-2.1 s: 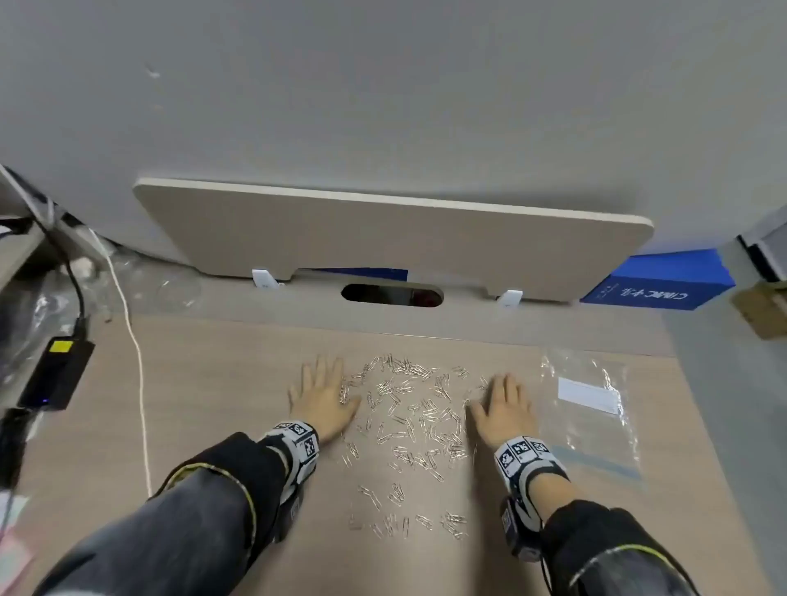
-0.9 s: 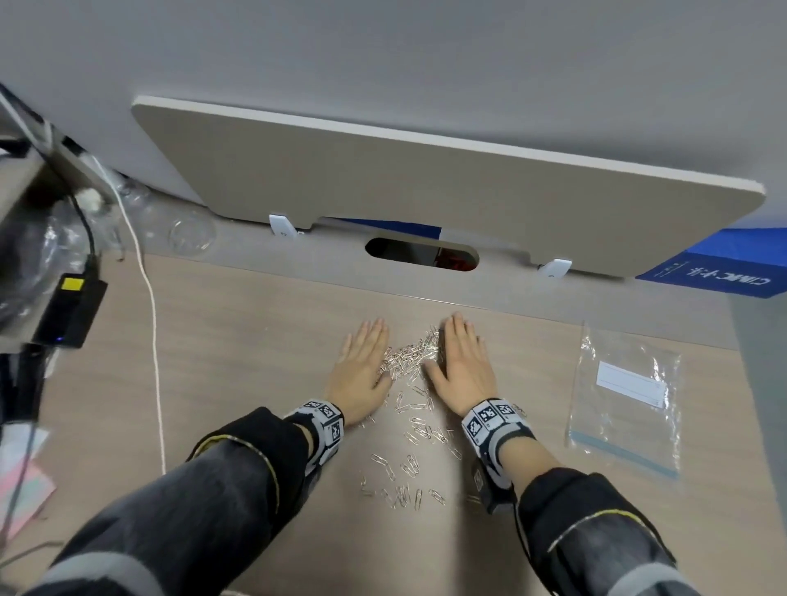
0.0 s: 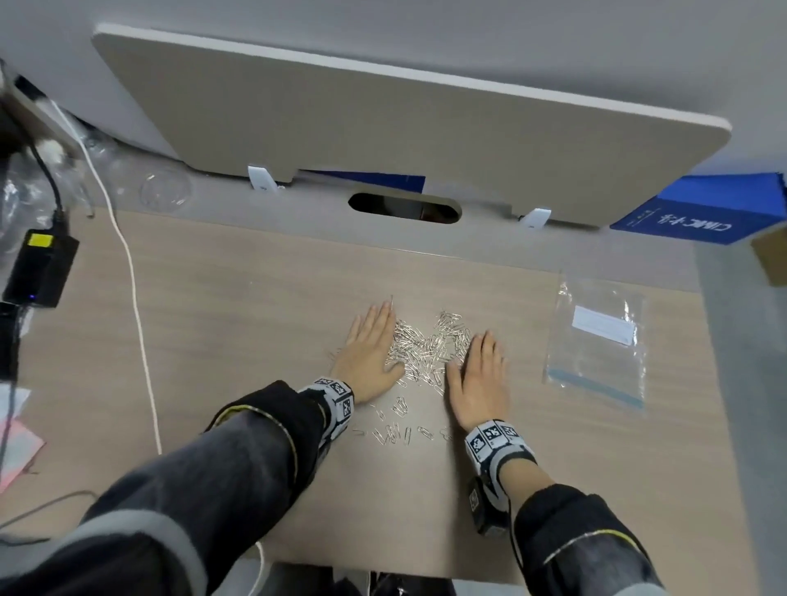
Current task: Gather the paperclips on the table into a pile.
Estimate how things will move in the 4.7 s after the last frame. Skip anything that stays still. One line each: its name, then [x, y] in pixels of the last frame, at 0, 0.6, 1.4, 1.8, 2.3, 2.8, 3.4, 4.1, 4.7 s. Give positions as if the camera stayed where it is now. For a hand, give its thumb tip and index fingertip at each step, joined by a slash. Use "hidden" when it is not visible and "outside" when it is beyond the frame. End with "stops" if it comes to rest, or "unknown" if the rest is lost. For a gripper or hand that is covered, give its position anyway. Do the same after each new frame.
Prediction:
pile of silver paperclips: [425, 353] [420, 359] [420, 359] [420, 359] [419, 358] [415, 349] [422, 348] [425, 347] [416, 338]
left hand: [401, 362]/[390, 310] [348, 369]/[339, 361] [362, 425]/[364, 440] [356, 440]/[362, 464] [366, 385]/[368, 393] [358, 420]/[367, 431] [391, 365]/[400, 371] [400, 368]/[397, 316] [407, 363]/[409, 312]
right hand: [453, 361]/[481, 336] [534, 419]/[537, 409] [464, 454]/[441, 458] [451, 454]/[418, 463] [440, 422]/[414, 422] [419, 392]/[396, 387] [450, 387]/[431, 384] [427, 373]/[455, 334] [413, 361]/[425, 320]

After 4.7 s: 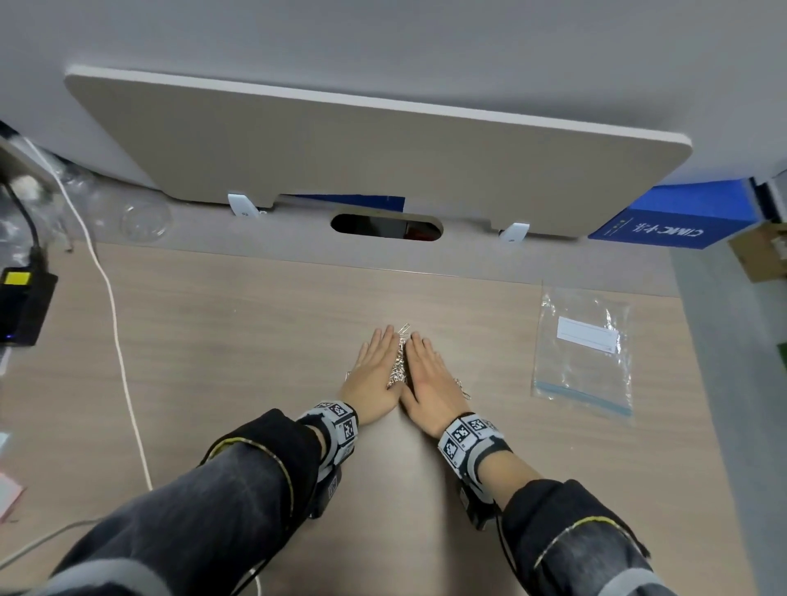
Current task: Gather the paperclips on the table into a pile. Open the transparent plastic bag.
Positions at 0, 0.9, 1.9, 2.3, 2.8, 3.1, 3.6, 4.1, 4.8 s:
pile of silver paperclips: [401, 360] [416, 371] [401, 390] stops
transparent zip plastic bag: [584, 350] [584, 350] [584, 350] [576, 370] [572, 380] [556, 353] [480, 269] [280, 273] [294, 360]
left hand: [395, 383]/[396, 332] [404, 397]/[407, 347] [403, 396]/[410, 352] [455, 388]/[466, 379] [510, 400]/[514, 394] [569, 357]/[571, 352] [476, 258]/[469, 254] [244, 240]/[250, 226] [299, 360]/[306, 368]
right hand: [401, 381]/[411, 339] [412, 399]/[430, 363] [501, 407]/[513, 366] [551, 435]/[540, 405] [570, 418]/[560, 418] [579, 353]/[576, 345] [519, 264]/[500, 251] [312, 307]/[299, 295] [350, 361]/[354, 351]

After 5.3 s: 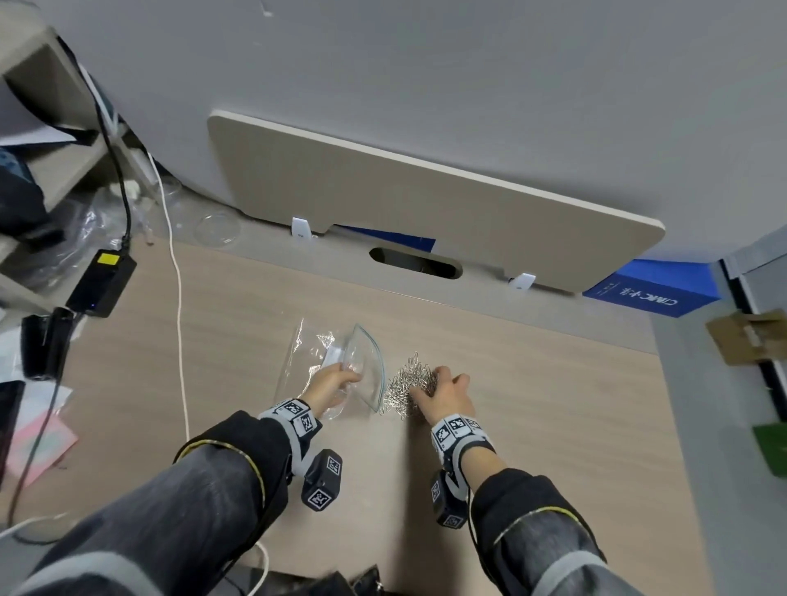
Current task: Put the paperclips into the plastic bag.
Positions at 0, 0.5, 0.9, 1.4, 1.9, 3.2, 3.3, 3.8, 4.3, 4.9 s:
pile of silver paperclips: [408, 385] [411, 385] [416, 391] [419, 387] [419, 387] [407, 391] [409, 406] stops
left hand: [359, 379]/[357, 374] [359, 385]/[356, 379] [359, 385]/[358, 377] [352, 395]/[357, 376] [348, 393]/[358, 367] [351, 390]/[357, 373] [351, 389]/[355, 373] [351, 392]/[357, 373] [354, 395]/[360, 378] [356, 396]/[359, 379]
right hand: [413, 389]/[436, 377] [421, 395]/[429, 387] [431, 394]/[430, 393] [366, 379]/[360, 374] [437, 390]/[449, 380] [413, 382]/[414, 379] [395, 370]/[393, 368] [388, 364]/[376, 362] [403, 436]/[387, 444] [431, 439]/[406, 449]

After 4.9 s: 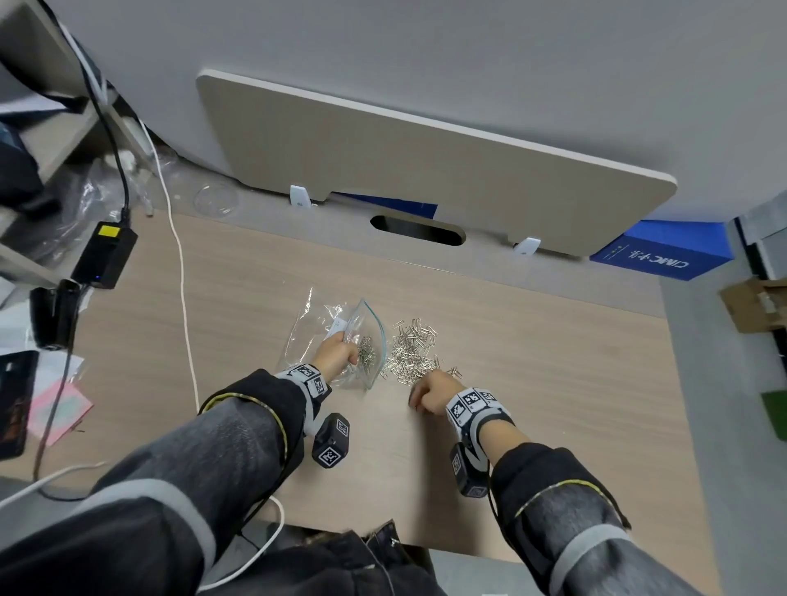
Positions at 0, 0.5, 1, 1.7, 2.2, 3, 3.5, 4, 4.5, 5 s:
pile of silver paperclips: [412, 350] [404, 341] [408, 334] [409, 355] [430, 346] [430, 346] [430, 346] [421, 354] stops
left hand: [358, 360]/[361, 344] [356, 355]/[362, 342] [351, 357]/[360, 334] [352, 357]/[362, 334] [350, 358]/[361, 336] [334, 340]/[345, 342] [336, 339]/[350, 341] [361, 343]/[369, 344] stops
right hand: [433, 402]/[409, 411] [395, 375]/[423, 333] [401, 365]/[405, 348] [420, 351]/[421, 348] [374, 333]/[365, 334] [381, 365]/[373, 362] [389, 379]/[385, 376] [417, 383]/[438, 354] [420, 370]/[424, 362] [422, 360]/[429, 361]

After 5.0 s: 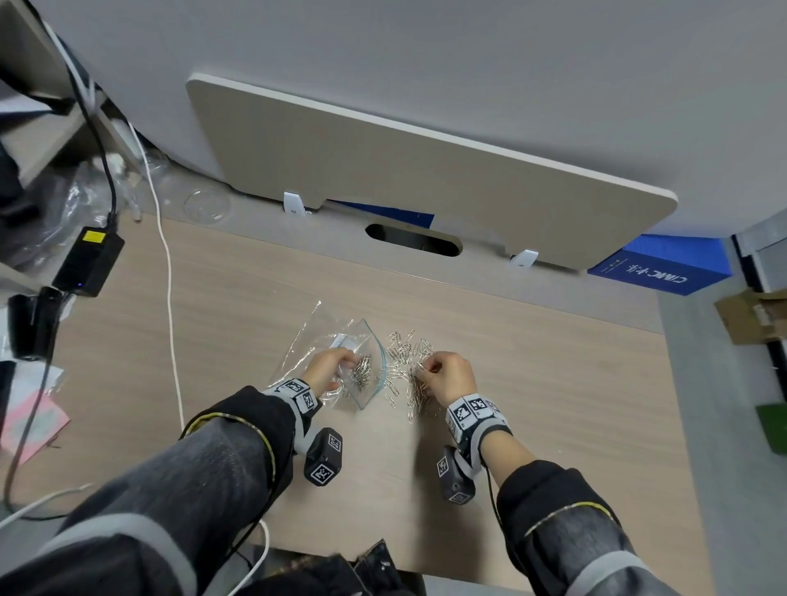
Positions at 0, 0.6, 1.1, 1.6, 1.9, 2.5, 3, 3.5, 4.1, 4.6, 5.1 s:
pile of silver paperclips: [409, 369] [431, 359] [403, 368] [419, 357] [396, 380] [427, 368] [427, 368] [418, 379] [409, 381] [412, 381] [437, 369]
left hand: [352, 355]/[359, 359] [356, 357]/[360, 361] [337, 346]/[351, 358] stops
right hand: [416, 376]/[422, 377] [374, 356]/[364, 356] [418, 367]/[409, 351] [414, 389]/[398, 357] [413, 379]/[404, 344] [383, 415]/[373, 371] [383, 426]/[371, 383] [416, 400]/[433, 347] [431, 386]/[428, 376] [415, 357]/[416, 357] [368, 362]/[357, 360]

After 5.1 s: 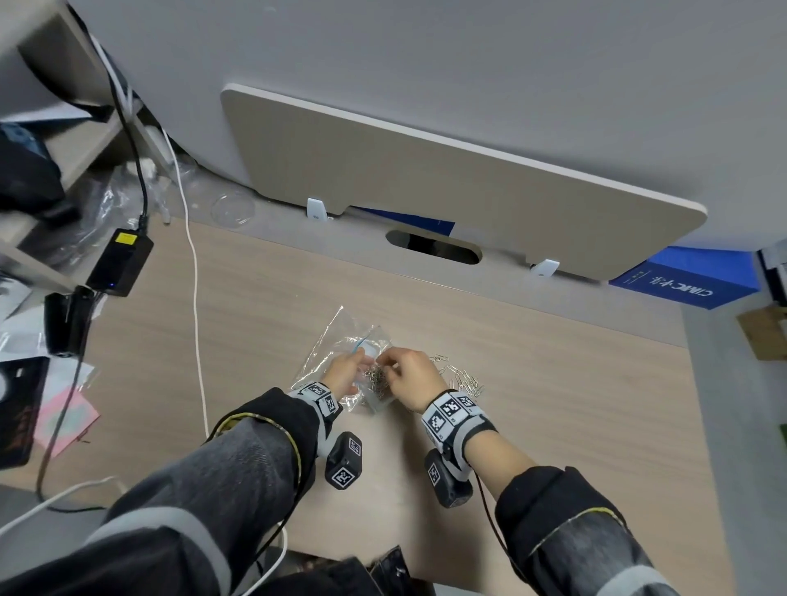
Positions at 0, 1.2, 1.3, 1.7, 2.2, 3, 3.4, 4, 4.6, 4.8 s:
pile of silver paperclips: [457, 377] [434, 385] [433, 386] [435, 386] [429, 408] [420, 376] [432, 368] [430, 382] [429, 395] [427, 395]
right hand: [390, 369]/[378, 366] [434, 414]/[456, 397] [440, 408]/[453, 397] [453, 410]/[449, 405] [401, 359]/[405, 356] [414, 392]/[414, 384] [438, 390]/[429, 386] [439, 386]/[422, 371] [451, 419]/[438, 388] [455, 405]/[439, 392]

